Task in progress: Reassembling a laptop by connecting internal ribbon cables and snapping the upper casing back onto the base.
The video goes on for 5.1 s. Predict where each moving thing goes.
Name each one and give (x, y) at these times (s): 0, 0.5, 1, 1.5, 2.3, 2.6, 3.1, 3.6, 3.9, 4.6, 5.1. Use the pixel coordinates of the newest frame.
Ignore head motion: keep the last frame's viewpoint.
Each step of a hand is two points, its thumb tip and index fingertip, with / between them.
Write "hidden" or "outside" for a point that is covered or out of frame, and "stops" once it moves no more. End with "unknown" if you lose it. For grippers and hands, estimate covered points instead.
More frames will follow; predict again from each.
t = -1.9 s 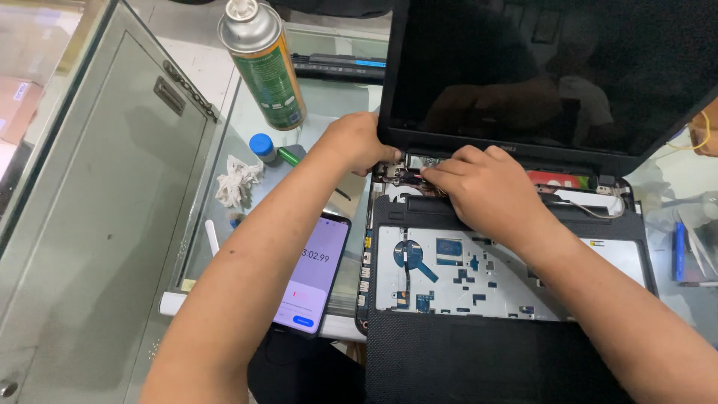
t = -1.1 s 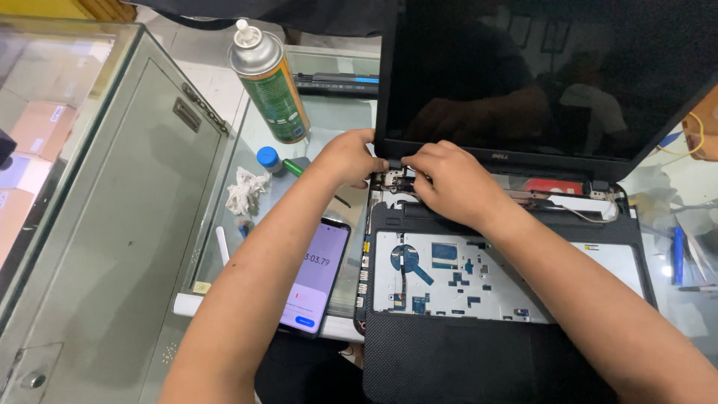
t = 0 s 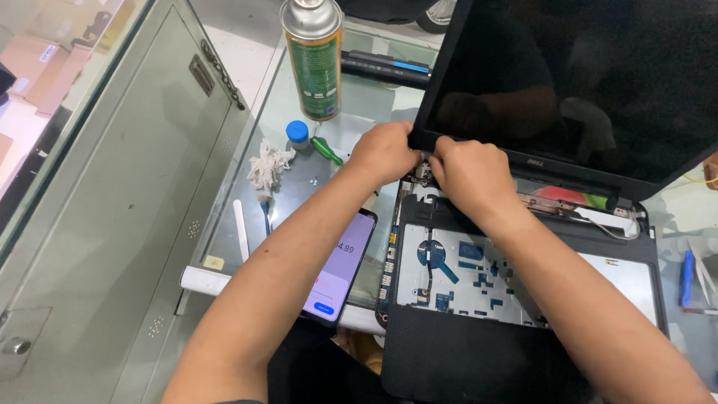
left hand: (423, 152)/(414, 132) (432, 161)/(416, 139) (437, 160)/(416, 148) (418, 154)/(416, 147) (435, 160)/(412, 147) (432, 153)/(408, 141) (432, 161)/(414, 142) (437, 159)/(416, 135) (446, 153)/(410, 127) (433, 158)/(415, 134) (442, 163)/(418, 128)
right hand: (437, 154)/(444, 161) (451, 162)/(446, 157) (453, 166)/(444, 160) (452, 163)/(440, 158) (451, 162)/(439, 162) (447, 166)/(440, 162) stops

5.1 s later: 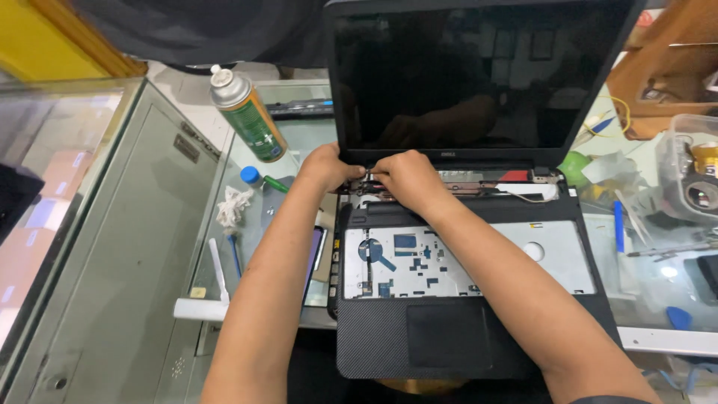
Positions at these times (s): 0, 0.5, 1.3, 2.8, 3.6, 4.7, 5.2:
red and black internal wire bundle: (374, 184) (370, 182) (391, 189) (391, 190) (382, 193) stops
left hand: (367, 172)/(347, 148) (361, 171)/(346, 152) (347, 255)/(345, 234) (362, 315)/(370, 304) (358, 252)/(363, 241) (352, 201)/(363, 191) (352, 201)/(360, 194)
right hand: (376, 175)/(372, 173) (375, 173)/(371, 171) (395, 176)/(387, 172) (393, 181)/(386, 177) (388, 188)/(377, 188) (399, 184)/(393, 183) (392, 182)/(390, 179)

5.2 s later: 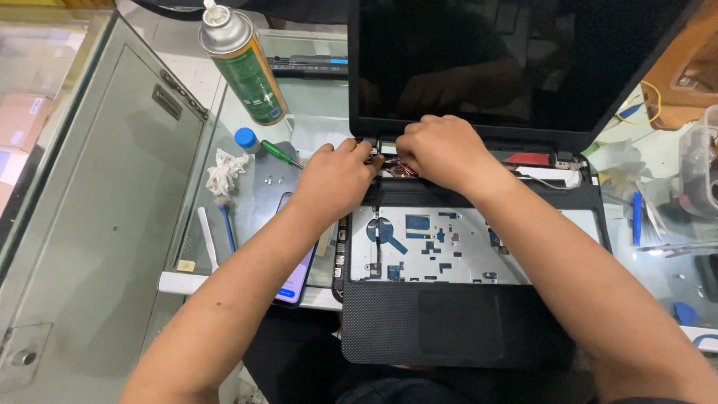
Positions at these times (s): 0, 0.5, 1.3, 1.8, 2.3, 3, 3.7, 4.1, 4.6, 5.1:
left hand: (363, 177)/(372, 169) (368, 170)/(379, 159) (384, 156)/(390, 157) (375, 162)/(382, 168) (363, 169)/(375, 169) (355, 168)/(372, 158) (356, 167)/(375, 169) (369, 172)/(387, 169) (376, 176)/(392, 175) (377, 162)/(391, 161)
right hand: (409, 159)/(406, 156) (420, 165)/(411, 164) (419, 157)/(414, 160) (406, 168)/(405, 165) (403, 170)/(404, 166) (399, 163)/(399, 162) (416, 167)/(403, 174) (437, 154)/(418, 162) (437, 169)/(421, 172) (425, 159)/(414, 158)

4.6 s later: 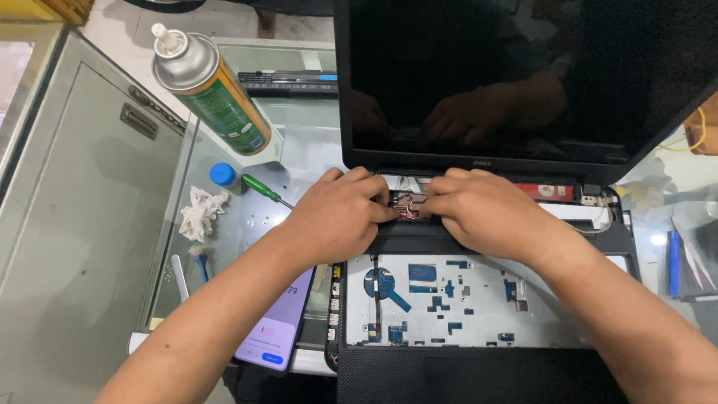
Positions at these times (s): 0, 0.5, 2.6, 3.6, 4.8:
black palm rest casing with silver keyboard plate: (490, 334) (490, 334) (472, 313) (465, 276) (492, 273)
right hand: (443, 213)/(423, 215) (429, 204)/(416, 200) outside/(709, 375) (615, 359)/(632, 322) (629, 339)/(636, 290)

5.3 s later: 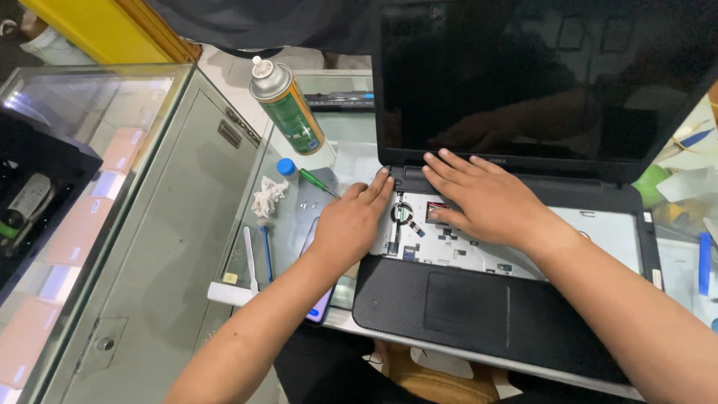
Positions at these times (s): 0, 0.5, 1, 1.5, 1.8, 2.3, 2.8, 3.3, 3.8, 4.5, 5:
black palm rest casing with silver keyboard plate: (505, 267) (503, 270) (498, 263) (476, 266) (471, 272) (477, 268) (496, 265) (493, 277) (487, 274) (491, 274) (477, 279)
open black Dell laptop: (497, 175) (497, 175) (497, 175) (497, 175) (497, 175) (497, 175) (493, 174) (487, 186) stops
left hand: (368, 212)/(388, 181) (362, 203)/(391, 184) (349, 288)/(367, 254) (356, 337)/(366, 300) (316, 345)/(331, 309) (366, 339)/(367, 328) (397, 311)/(408, 356) (391, 335)/(411, 378) (423, 333)/(431, 376) (457, 345)/(449, 389) (481, 366)/outside
right hand: (431, 216)/(424, 174) (433, 214)/(426, 180) (423, 228)/(423, 177) (424, 227)/(420, 179) (421, 311)/(404, 256) (435, 345)/(411, 310) (473, 380)/(472, 339) (501, 365)/(471, 398) (474, 346)/(458, 391) (477, 355)/(472, 391) (532, 367)/outside

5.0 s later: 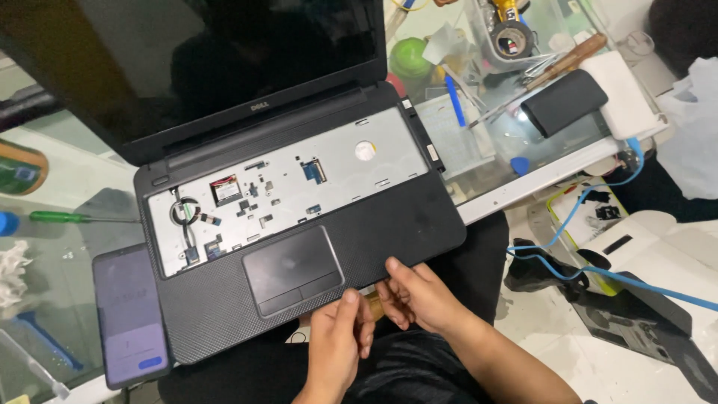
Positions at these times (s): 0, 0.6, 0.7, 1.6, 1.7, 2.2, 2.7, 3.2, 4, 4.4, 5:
black palm rest casing with silver keyboard plate: (301, 215) (300, 214) (300, 214) (310, 212) (309, 211) (309, 212) (348, 200) (369, 181) (345, 193) (345, 187) (353, 182)
open black Dell laptop: (264, 119) (266, 117) (268, 118) (258, 121) (254, 124) (266, 119) (301, 107) (314, 96) (306, 97) (303, 91) (312, 90)
left hand: (349, 288)/(364, 324) (360, 272)/(375, 311) (360, 274)/(375, 314) (401, 257)/(410, 299) (382, 267)/(396, 305) (316, 297)/(345, 333) (447, 251)/(456, 202) (443, 242)/(456, 196) (411, 128)/(418, 123) (416, 129)/(417, 130) (420, 131)/(428, 133)
right hand: (387, 260)/(388, 304) (419, 250)/(406, 294) (448, 232)/(423, 278) (454, 231)/(447, 281) (454, 229)/(449, 280) (458, 227)/(433, 269) (442, 235)/(437, 280) (442, 244)/(449, 277) (427, 180)/(433, 161) (431, 178)/(431, 161) (434, 174)/(435, 156)

